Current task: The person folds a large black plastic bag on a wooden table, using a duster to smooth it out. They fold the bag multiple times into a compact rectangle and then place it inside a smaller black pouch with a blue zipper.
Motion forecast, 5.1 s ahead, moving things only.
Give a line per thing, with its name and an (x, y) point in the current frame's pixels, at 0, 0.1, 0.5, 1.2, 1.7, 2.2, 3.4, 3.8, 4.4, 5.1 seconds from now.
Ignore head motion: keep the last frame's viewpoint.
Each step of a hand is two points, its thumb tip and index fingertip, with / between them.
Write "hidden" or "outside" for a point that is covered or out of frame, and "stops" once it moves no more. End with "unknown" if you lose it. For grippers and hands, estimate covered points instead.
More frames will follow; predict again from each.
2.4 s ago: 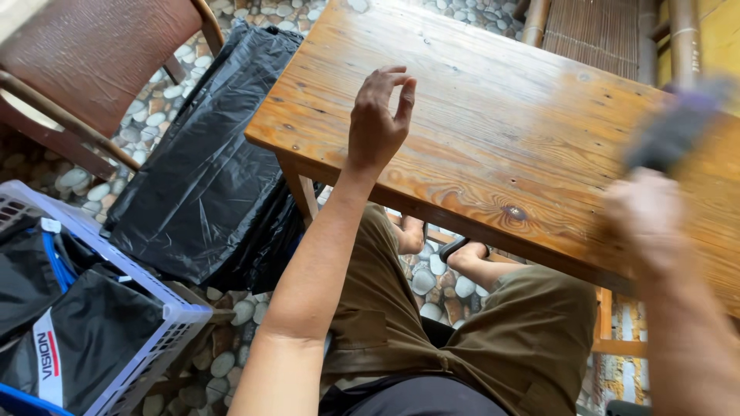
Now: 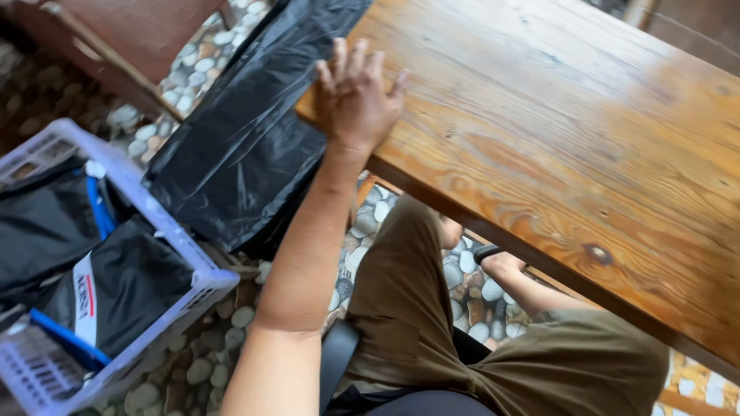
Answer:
large black plastic bag: (260, 121) (260, 121) (260, 121) (294, 121) (280, 116) (278, 110) (219, 166) (97, 275) (287, 133) (601, 137)
left hand: (408, 74)/(381, 56) (404, 70)/(387, 63) (256, 73)/(256, 75) (193, 162)/(167, 164) (184, 143)/(176, 151) (138, 113)/(150, 129) (98, 218)/(84, 206) unknown
right hand: (631, 196)/(644, 157) (582, 183)/(592, 145) (477, 184)/(479, 142) (462, 178)/(466, 151) (298, 186)/(308, 191) (278, 184)/(282, 185) (311, 165)/(304, 171) (265, 170)/(275, 168) (521, 106)/(530, 101) outside

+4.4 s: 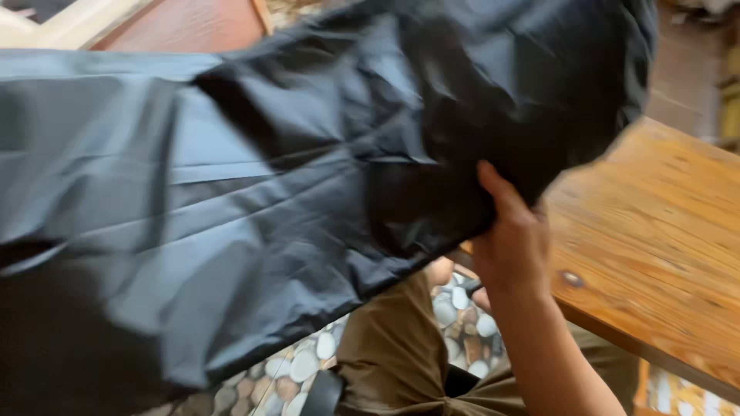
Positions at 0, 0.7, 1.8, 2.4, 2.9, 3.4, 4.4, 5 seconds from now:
large black plastic bag: (289, 191) (570, 179) (619, 198) (607, 200) (609, 215) (640, 221) (689, 214) (689, 214)
feather duster with green handle: hidden outside outside outside outside outside outside (610, 218)
left hand: (88, 234)/(82, 213) (404, 103)/(402, 99) (456, 75)/(450, 68) (470, 73)/(462, 47) (520, 84)/(501, 83) (514, 92)/(490, 92) (522, 75)/(519, 51) (468, 105)/(471, 92)
right hand: (481, 160)/(488, 155) outside outside outside outside outside outside (604, 313)/(615, 276)

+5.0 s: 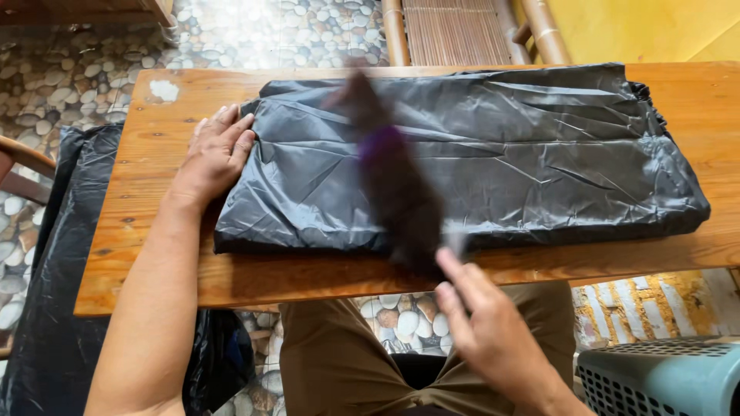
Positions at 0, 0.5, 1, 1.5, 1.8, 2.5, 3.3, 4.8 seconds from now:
large black plastic bag: (457, 159) (457, 159) (457, 159) (457, 159) (457, 159) (457, 159) (467, 159) (477, 110)
feather duster with green handle: (405, 202) (589, 193) (488, 209) (436, 208) (536, 181) outside outside outside
left hand: (252, 135)/(253, 116) (248, 145)/(246, 121) (257, 148)/(245, 117) (247, 132)/(248, 116) (254, 142)/(247, 119) (250, 131)/(240, 111) (288, 99)/(283, 107) (236, 134)/(245, 133)
right hand: (432, 299)/(433, 253) (550, 292)/(545, 258) (506, 305)/(498, 265) (449, 316)/(444, 272) (521, 279)/(514, 249) outside (629, 122)/(628, 129) (714, 101)/(683, 114)

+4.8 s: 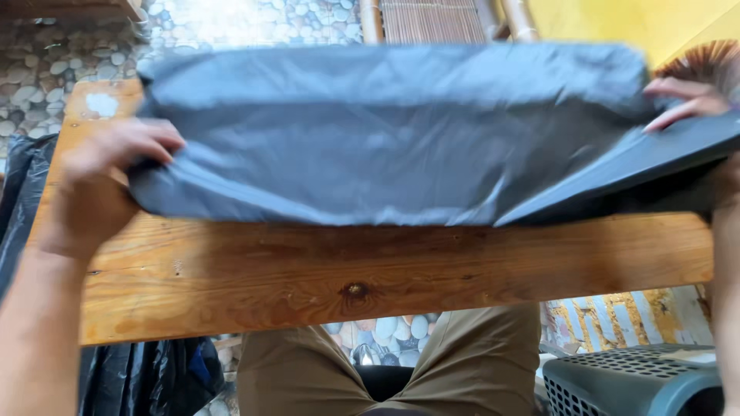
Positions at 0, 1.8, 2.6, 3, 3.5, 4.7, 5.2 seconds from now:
large black plastic bag: (405, 139) (397, 170) (398, 150) (396, 155) (383, 150) (390, 158) (390, 158)
feather duster with green handle: (708, 72) (678, 221) (472, 323) (350, 305) (298, 291) (444, 228) (305, 211)
left hand: (163, 159)/(170, 159) (222, 120)/(208, 131) (253, 74)/(240, 74) (224, 84)/(212, 85) (208, 68)/(195, 69) (251, 188)/(211, 138) (180, 134)/(169, 116)
right hand: (670, 113)/(642, 123) (708, 191)/(689, 212) (546, 308)/(547, 316) (409, 343)/(408, 338) (351, 356)/(360, 328) (440, 292)/(444, 249) (335, 287)/(337, 241)

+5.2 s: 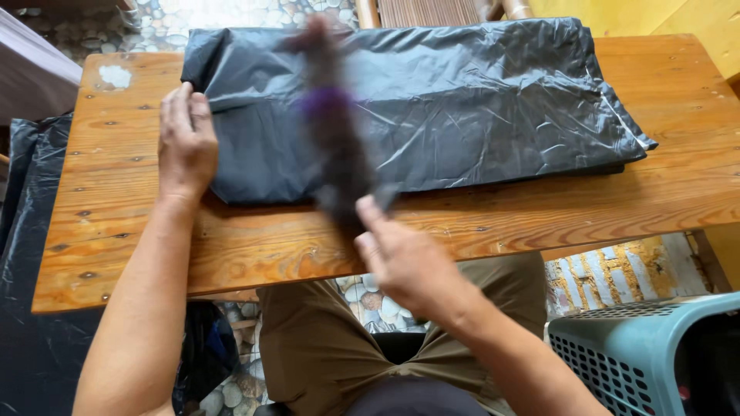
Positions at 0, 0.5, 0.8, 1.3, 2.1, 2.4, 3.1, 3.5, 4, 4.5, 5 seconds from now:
large black plastic bag: (410, 113) (410, 113) (410, 113) (410, 113) (410, 113) (410, 113) (421, 110) (418, 130) (412, 83) (412, 104) (414, 134)
feather duster with green handle: (341, 156) (259, 168) (511, 123) (314, 180) (718, 102) (711, 73) stops
left hand: (201, 101)/(188, 85) (182, 110)/(173, 99) (232, 132)/(205, 110) (222, 142)/(195, 109) (230, 135)/(202, 113) (221, 129)/(185, 105) (232, 87)/(217, 88) (211, 98)/(210, 105) (187, 55)/(183, 45) (176, 115)/(196, 120) (192, 168)/(229, 147)
right hand: (366, 235)/(363, 195) (330, 243)/(313, 206) (531, 208)/(531, 182) (384, 253)/(377, 212) (714, 167)/(722, 148) (717, 140)/outside (586, 90)/(588, 91) (610, 97)/(603, 98) (671, 74)/(668, 64) (672, 112)/(661, 99) (639, 90)/(633, 66)

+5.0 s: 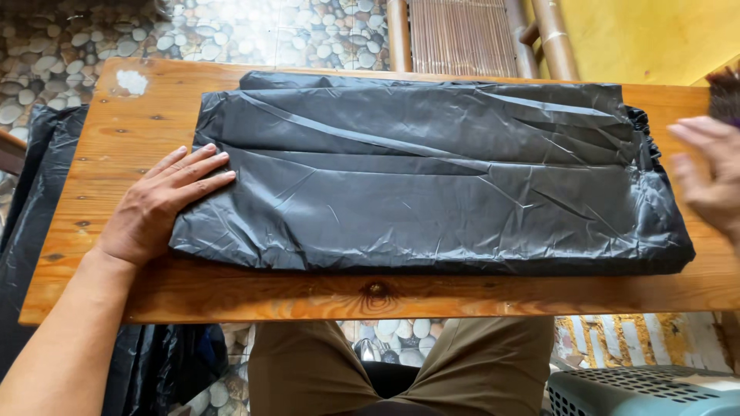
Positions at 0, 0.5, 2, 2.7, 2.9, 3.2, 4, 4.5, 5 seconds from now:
large black plastic bag: (430, 176) (430, 176) (433, 166) (447, 170) (446, 168) (440, 173) (447, 179) stops
left hand: (194, 194)/(234, 176) (204, 205)/(233, 179) (223, 160)/(198, 190) (229, 153)/(177, 100) (300, 124)/(290, 81) (330, 144)/(314, 114) (332, 143)/(314, 117) (293, 136)/(275, 112) (429, 133)/(411, 99)
right hand: (677, 153)/(674, 127) (511, 272)/(486, 196) (651, 150)/(672, 140) (575, 147)/(586, 127) (575, 148)/(583, 127) (596, 138)/(587, 123) (572, 151)/(588, 129) (576, 149)/(590, 130) (569, 148)/(584, 130)

